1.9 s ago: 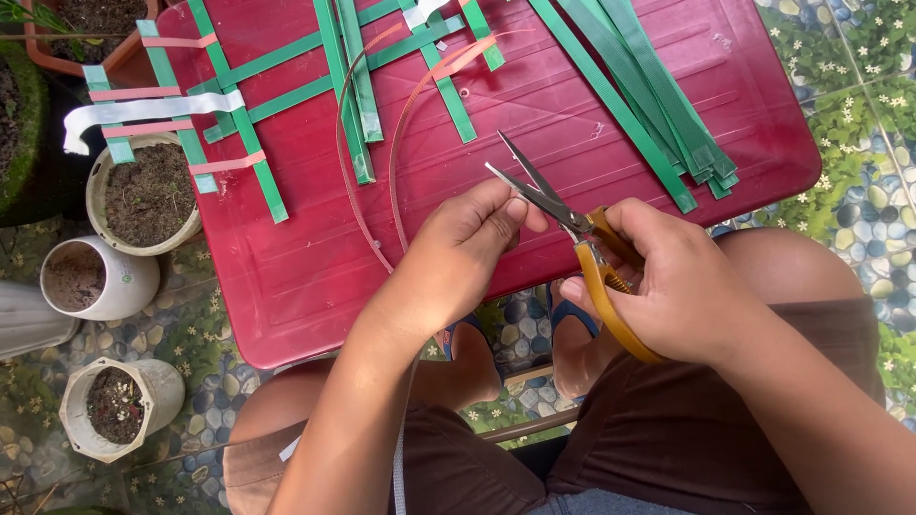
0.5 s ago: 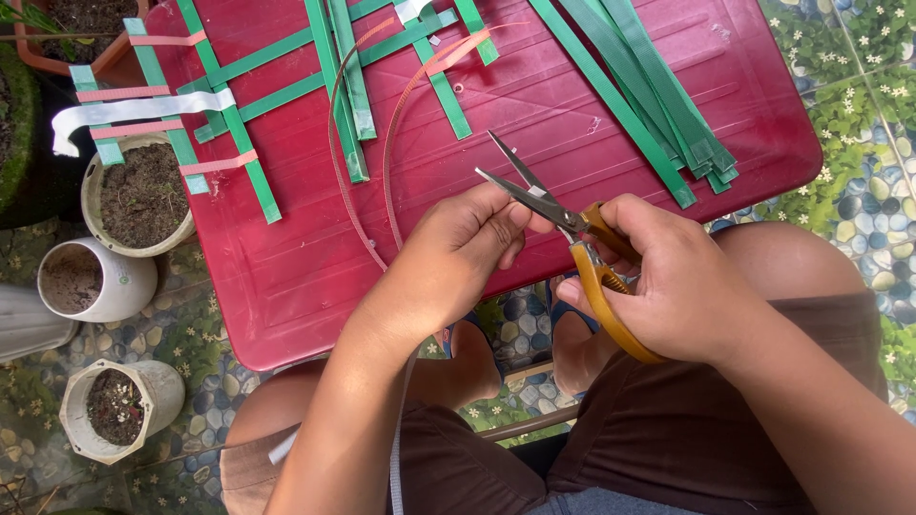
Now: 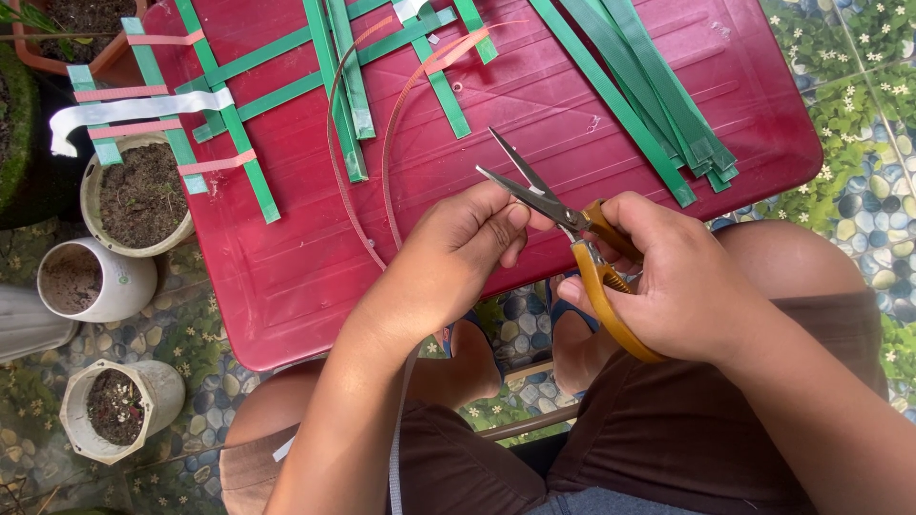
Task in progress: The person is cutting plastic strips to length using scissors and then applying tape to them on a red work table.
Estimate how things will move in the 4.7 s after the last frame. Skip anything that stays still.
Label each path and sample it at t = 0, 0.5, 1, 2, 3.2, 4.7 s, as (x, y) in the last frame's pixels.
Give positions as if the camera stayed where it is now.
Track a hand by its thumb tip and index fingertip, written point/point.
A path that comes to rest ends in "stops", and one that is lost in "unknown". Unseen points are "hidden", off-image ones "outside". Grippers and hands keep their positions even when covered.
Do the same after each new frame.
yellow-handled scissors: (582, 232) (583, 232) (582, 231) (580, 231) (582, 238) (579, 268)
white plastic strips: (401, 415) (400, 414) (399, 415) (399, 411) (397, 421) (405, 443)
left hand: (521, 209)/(549, 228) (518, 208)/(550, 224) (522, 206)/(550, 225) (522, 208)/(547, 230) (524, 211)/(546, 231) (524, 233)/(536, 255)
right hand: (564, 292)/(606, 251) (564, 292)/(605, 252) (565, 289)/(606, 249) (564, 288)/(606, 250) (567, 291)/(601, 265) (584, 303)/(586, 312)

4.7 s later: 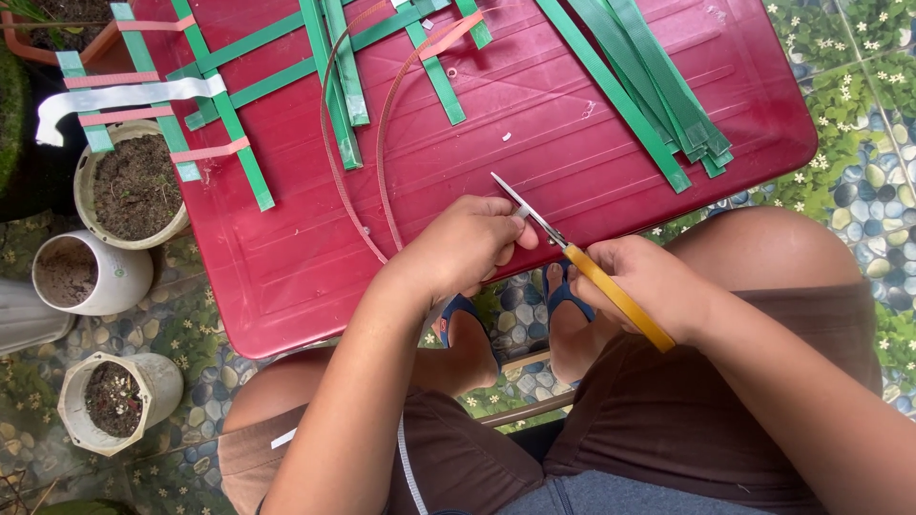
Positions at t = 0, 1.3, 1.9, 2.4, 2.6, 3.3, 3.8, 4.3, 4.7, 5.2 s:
yellow-handled scissors: (575, 255) (577, 254) (575, 255) (576, 255) (576, 254) (592, 240) (629, 118) outside (660, 9) (660, 9)
white plastic strips: (402, 429) (407, 432) (410, 425) (408, 431) (409, 429) (385, 412) (357, 429) (247, 404) (363, 355) (400, 249)
left hand: (519, 219)/(532, 241) (518, 216)/(533, 238) (521, 217)/(534, 243) (520, 217)/(533, 242) (519, 220)/(530, 243) (509, 190)/(520, 229) (495, 178)/(522, 209) (155, 68)/(229, 62) (339, 93)/(387, 100) (255, 95)/(299, 71)
right hand: (580, 290)/(582, 299) (584, 293)/(583, 297) (576, 292)/(578, 298) (568, 296)/(578, 298) (569, 293)/(581, 299) (593, 278)/(603, 286) (647, 160)/(670, 182) (663, 21)/(726, 32) (609, 12)/outside (438, 208)/(434, 209)

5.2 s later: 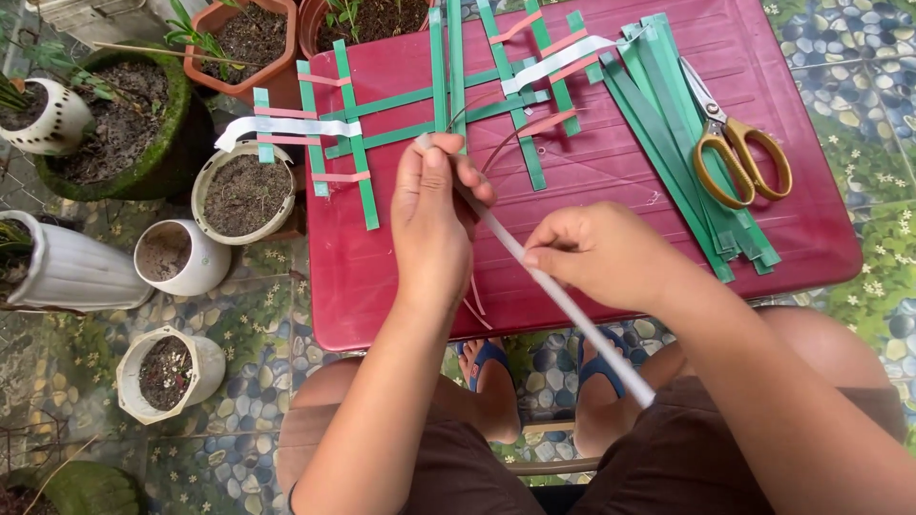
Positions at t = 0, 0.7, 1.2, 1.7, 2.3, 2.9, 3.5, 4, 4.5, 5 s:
white plastic strips: (537, 272) (521, 236) (399, 222) (390, 213) stops
small white plastic offcut: (584, 212) (584, 212) (584, 212) (584, 212) (584, 212) (584, 212) (584, 212) (584, 212) (579, 198) (574, 179)
small white plastic offcut: (587, 210) (587, 210) (587, 210) (587, 210) (587, 210) (587, 210) (581, 214) (541, 224) (493, 237) (481, 233)
left hand: (427, 152)/(458, 140) (510, 180)/(523, 175) (394, 192)/(388, 185) (497, 202)/(496, 185) (481, 215)/(470, 183) (465, 216)/(462, 190) (487, 206)/(482, 178) (508, 190)/(514, 172) (478, 177)/(541, 165) (459, 179)/(516, 161)
right hand: (530, 257)/(524, 257) (517, 242)/(510, 266) (617, 198)/(605, 183) (586, 181)/(578, 162) (567, 160)/(550, 109) (594, 191)/(572, 172) (594, 213)/(605, 217) (585, 187)/(594, 184) (562, 171)/(547, 172) (580, 209)/(591, 206)

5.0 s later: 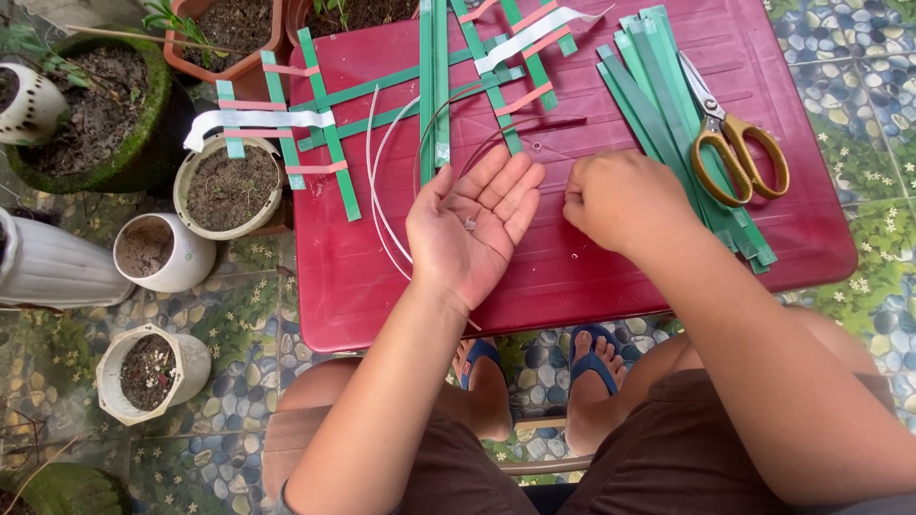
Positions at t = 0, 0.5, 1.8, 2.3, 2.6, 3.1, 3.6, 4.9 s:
white plastic strips: (374, 200) (374, 200) (374, 200) (374, 200) (374, 200) (374, 200) (386, 207) (320, 177)
small white plastic offcut: (564, 171) (558, 145) hidden hidden hidden hidden hidden hidden
left hand: (447, 168)/(505, 151) (456, 175)/(507, 165) (248, 218)/(227, 246) (254, 426)/(267, 427) (221, 438)/(257, 436) (144, 335)/(156, 310) (426, 187)/(371, 170) (326, 177)/(329, 158)
right hand: (570, 200)/(581, 197) (581, 135)/(561, 134) (545, 197)/(544, 202) unknown

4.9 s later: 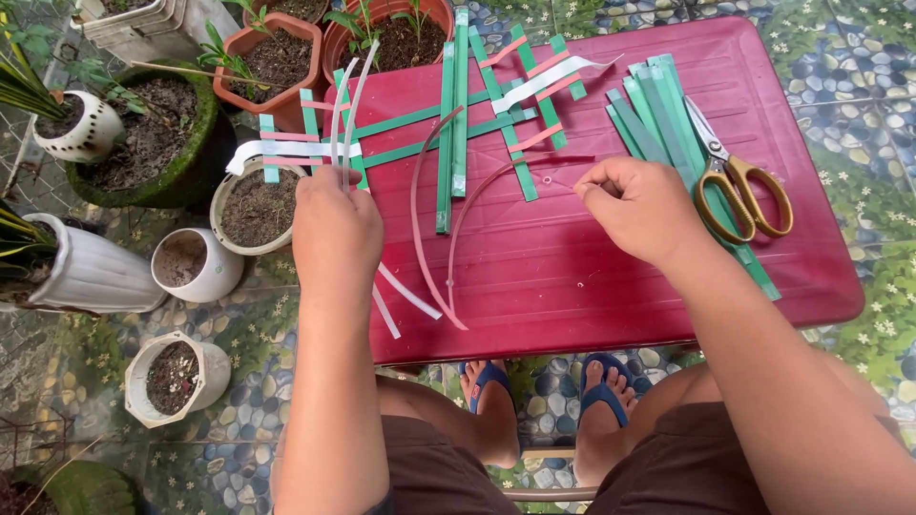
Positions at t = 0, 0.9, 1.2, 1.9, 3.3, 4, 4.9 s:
white plastic strips: (345, 200) (521, 270) (523, 267) (527, 272) (532, 265) (619, 180) (572, 184)
left hand: (350, 201)/(353, 185) (539, 268)/(569, 257) (547, 251)/(572, 251) (552, 256)/(576, 259) (553, 249)/(579, 247) (558, 249)/(568, 281) (549, 248)/(562, 265)
right hand: (588, 190)/(574, 188) (578, 160)/(583, 207) (574, 174)/(564, 195) (571, 176)/(557, 159) (592, 161)/(580, 176) (702, 96)/(681, 102) (545, 214)/(545, 234)

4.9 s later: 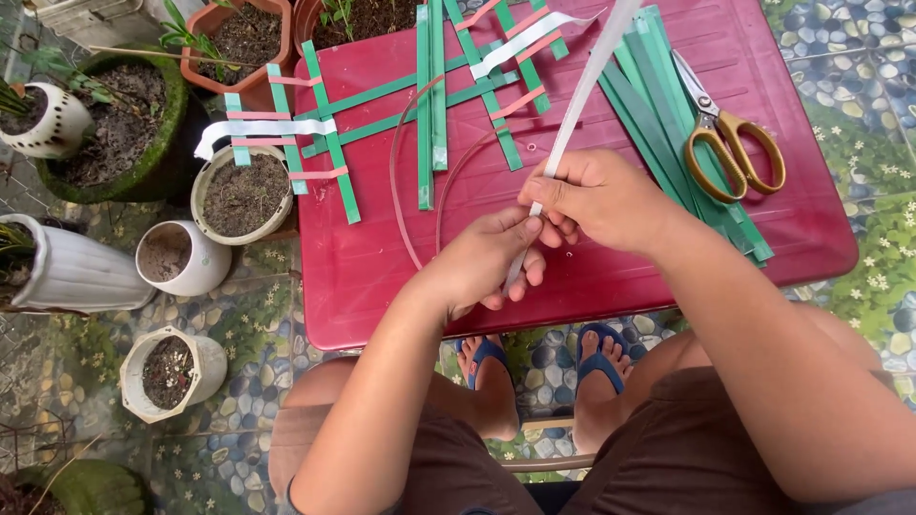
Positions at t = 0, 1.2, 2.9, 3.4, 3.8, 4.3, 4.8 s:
white plastic strips: (558, 150) (599, 136) hidden hidden hidden (477, 177) (503, 205)
clear tape roll: hidden hidden hidden hidden (261, 435) (134, 290) (442, 147)
left hand: (535, 217)/(549, 234) (536, 227)/(537, 252) (201, 433)/(216, 422) (307, 445)/(307, 438) (274, 432)/(259, 432) (126, 265)/(134, 263) (469, 158)/(452, 120)
right hand: (528, 182)/(529, 203) (609, 100)/(590, 127) unknown

